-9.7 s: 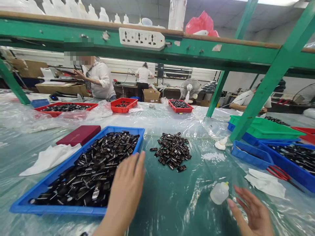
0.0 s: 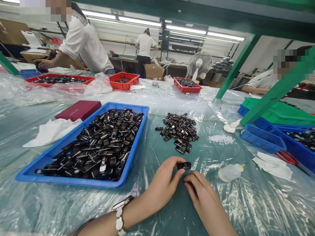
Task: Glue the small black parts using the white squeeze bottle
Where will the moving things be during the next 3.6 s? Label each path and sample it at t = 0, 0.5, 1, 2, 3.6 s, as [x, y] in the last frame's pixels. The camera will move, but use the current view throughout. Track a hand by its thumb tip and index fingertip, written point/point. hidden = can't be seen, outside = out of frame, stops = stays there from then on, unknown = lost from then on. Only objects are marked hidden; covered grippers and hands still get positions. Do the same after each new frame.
small black part: [184, 166] [188, 170] [194, 178] hidden hidden
left hand: [183, 168]/[186, 164] [186, 172]/[190, 168] [191, 182]/[198, 177] [146, 151]/[149, 140] [180, 166]/[186, 167]
right hand: [189, 180]/[184, 185] [205, 175]/[200, 178] [206, 177]/[202, 180] [234, 168]/[246, 159] [221, 173]/[221, 166]

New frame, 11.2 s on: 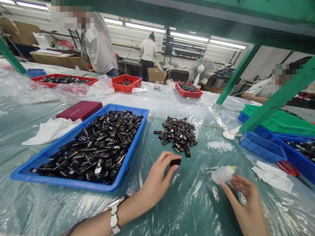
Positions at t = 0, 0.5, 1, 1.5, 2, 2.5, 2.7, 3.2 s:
white squeeze bottle: [223, 174] [223, 174] [223, 174] [223, 174] [223, 174] [223, 174] [225, 178] [229, 180]
small black part: [175, 162] [176, 164] [183, 173] [189, 181] [193, 192] hidden hidden hidden
left hand: [176, 164]/[183, 161] [177, 166]/[183, 162] [182, 175]/[192, 170] [187, 185]/[196, 176] [191, 194]/[201, 190] [134, 143]/[135, 131] [160, 156]/[165, 141] [168, 152]/[168, 153]
right hand: [222, 183]/[230, 177] [183, 172]/[174, 176] [195, 175]/[193, 180] [197, 181]/[196, 184] [196, 187]/[192, 182] unknown

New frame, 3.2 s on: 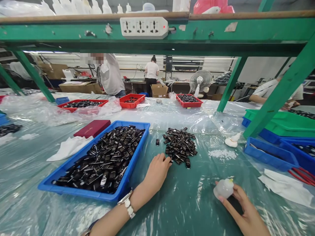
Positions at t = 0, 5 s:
small black part: [171, 161] [186, 201]
left hand: [168, 162]/[169, 164] [185, 205]/[192, 195]

